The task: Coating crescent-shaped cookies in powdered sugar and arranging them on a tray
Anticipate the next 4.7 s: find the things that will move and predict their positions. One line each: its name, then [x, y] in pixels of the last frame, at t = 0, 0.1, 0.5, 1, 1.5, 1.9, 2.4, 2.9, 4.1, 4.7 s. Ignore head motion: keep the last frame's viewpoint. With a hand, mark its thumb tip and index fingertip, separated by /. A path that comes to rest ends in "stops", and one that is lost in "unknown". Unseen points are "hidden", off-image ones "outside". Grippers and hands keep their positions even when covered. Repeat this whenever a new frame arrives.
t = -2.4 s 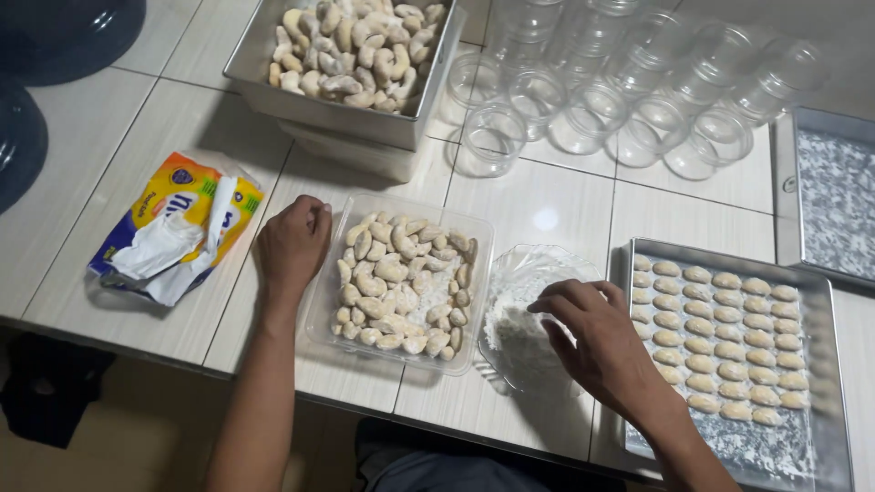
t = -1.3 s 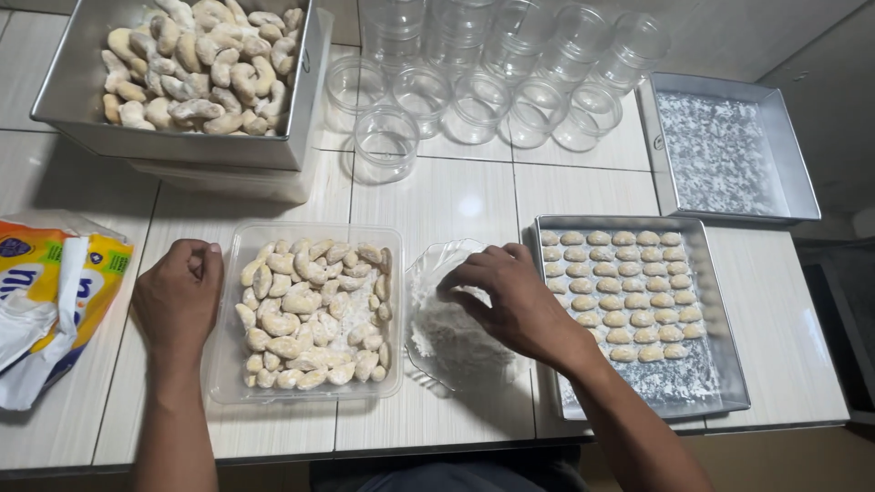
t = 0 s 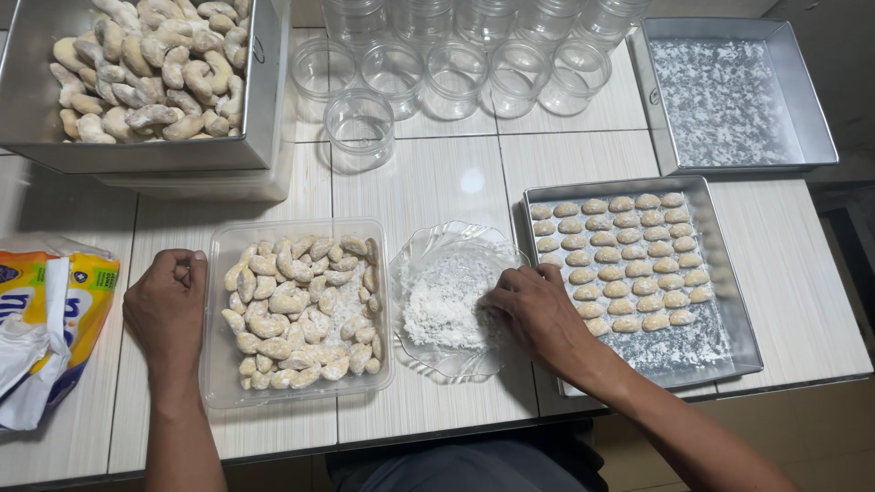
crescent cookie: hidden hidden hidden hidden hidden hidden hidden hidden [600, 313] [703, 316]
left hand: [198, 257]/[193, 267] [197, 257]/[193, 267] [198, 257]/[193, 267] [197, 257]/[193, 266] [199, 258]/[194, 267] [197, 258]/[193, 266] [196, 259]/[192, 266] [195, 258]/[190, 266] [184, 260]/[182, 261] [190, 274]/[196, 276]
right hand: [501, 303]/[485, 308] [497, 310]/[482, 311] [487, 324]/[478, 322] [482, 331]/[480, 320] [484, 313]/[476, 314] [488, 316]/[481, 315] [470, 314]/[483, 306] [481, 313]/[471, 304] [610, 323]/[600, 298] [716, 326]/[718, 314]

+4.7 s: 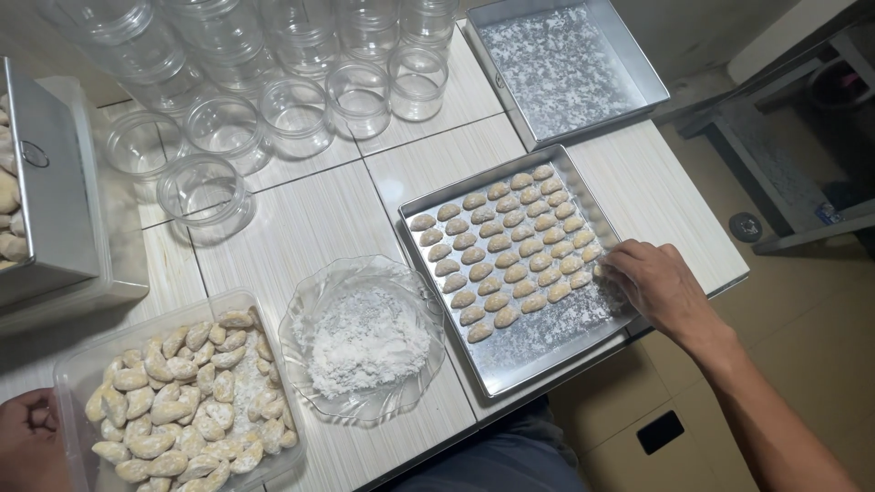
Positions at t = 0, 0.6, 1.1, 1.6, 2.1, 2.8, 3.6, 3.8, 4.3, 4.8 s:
left hand: [69, 399]/[78, 398] [54, 394]/[49, 388] [50, 394]/[50, 396] [20, 399]/[29, 408] [19, 400]/[28, 409] [34, 395]/[36, 407] [37, 394]/[45, 404] stops
right hand: [610, 279]/[608, 268] [609, 278]/[602, 260] [343, 368]/[361, 370] [238, 404]/[235, 402] [219, 395]/[211, 397] [328, 326]/[327, 327] [357, 363]/[353, 356] [371, 344]/[362, 339] [376, 345]/[366, 344] [373, 333]/[372, 326]

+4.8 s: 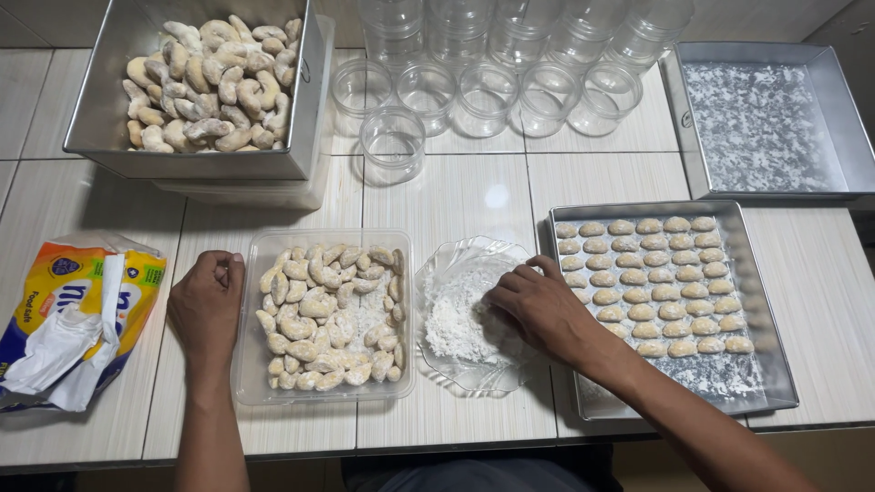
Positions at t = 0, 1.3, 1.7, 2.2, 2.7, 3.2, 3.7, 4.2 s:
crescent cookie: hidden hidden hidden [485, 297] [487, 308] [613, 366] [593, 372] [592, 351]
right hand: [494, 312]/[495, 305] [496, 323]/[484, 305] [503, 310]/[484, 295] [487, 303]/[478, 269] [494, 317]/[487, 300] [618, 383]/[617, 355] [598, 378]/[601, 370] [587, 351]/[593, 342]

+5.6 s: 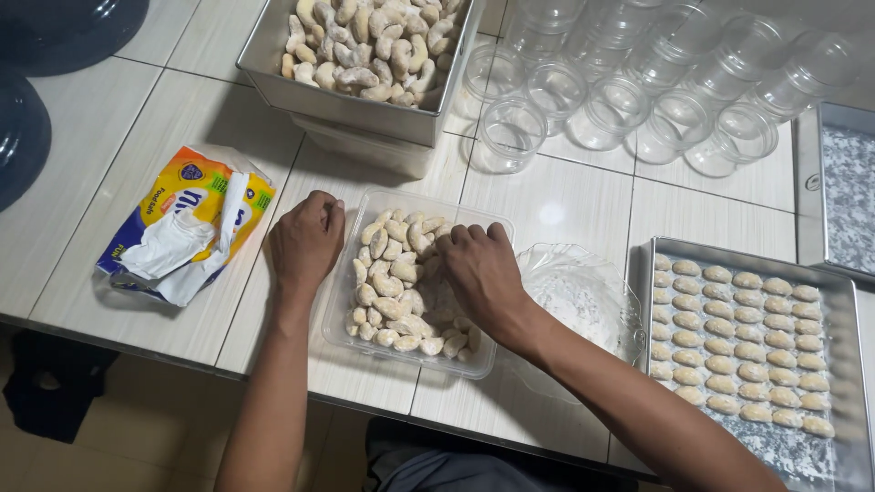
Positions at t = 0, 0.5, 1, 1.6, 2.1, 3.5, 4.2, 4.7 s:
crescent cookie: hidden [499, 274] hidden hidden hidden [586, 333] [594, 332] [605, 338]
right hand: [452, 265]/[449, 256] [505, 291]/[501, 280] [606, 309]/[597, 303] [590, 336]/[577, 339] [595, 336]/[589, 341] [602, 329]/[588, 314] [606, 342]/[596, 332] [610, 333]/[609, 335]

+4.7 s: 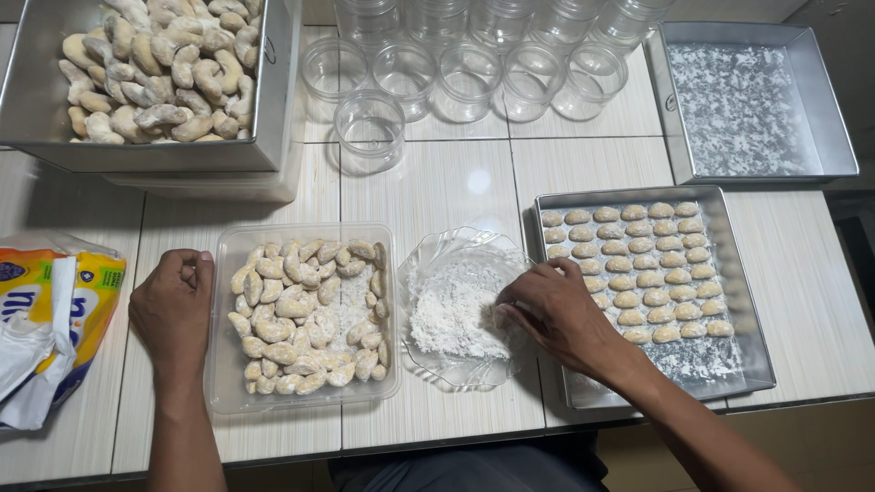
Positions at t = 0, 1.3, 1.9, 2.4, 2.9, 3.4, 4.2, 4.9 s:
crescent cookie: [499, 316] [486, 292] [475, 303] [474, 296] [631, 350] [611, 356] stops
right hand: [501, 310]/[502, 311] [489, 308]/[478, 284] [470, 299]/[471, 308] [482, 309]/[474, 288] [643, 359]/[638, 343] [618, 369]/[621, 355] [636, 351]/[637, 334] [381, 320]/[378, 316]

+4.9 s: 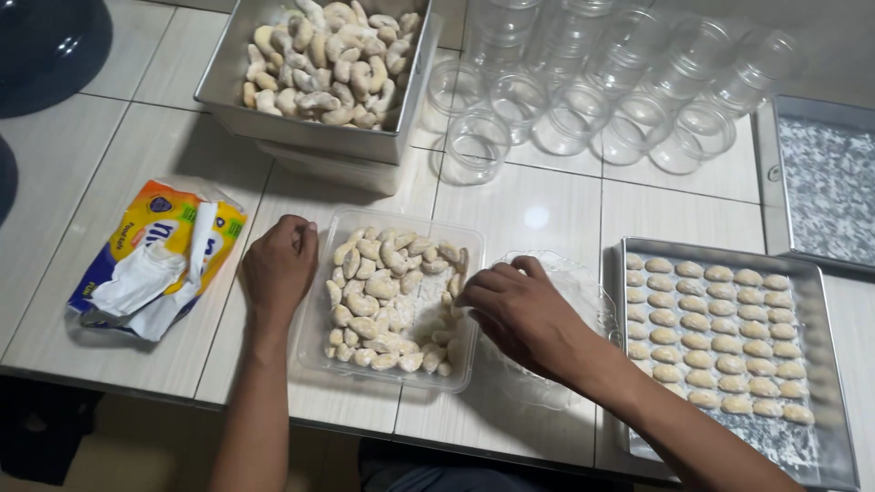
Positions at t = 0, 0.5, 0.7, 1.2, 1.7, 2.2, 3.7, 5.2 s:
crescent cookie: hidden hidden hidden [525, 275] hidden hidden [545, 347] [561, 320]
right hand: [470, 316]/[468, 311] [418, 294]/[415, 295] [419, 292]/[411, 292] [526, 292]/[523, 275] [578, 322]/[571, 320] [539, 361]/[544, 350] [557, 364]/[554, 346] [570, 319]/[569, 316]

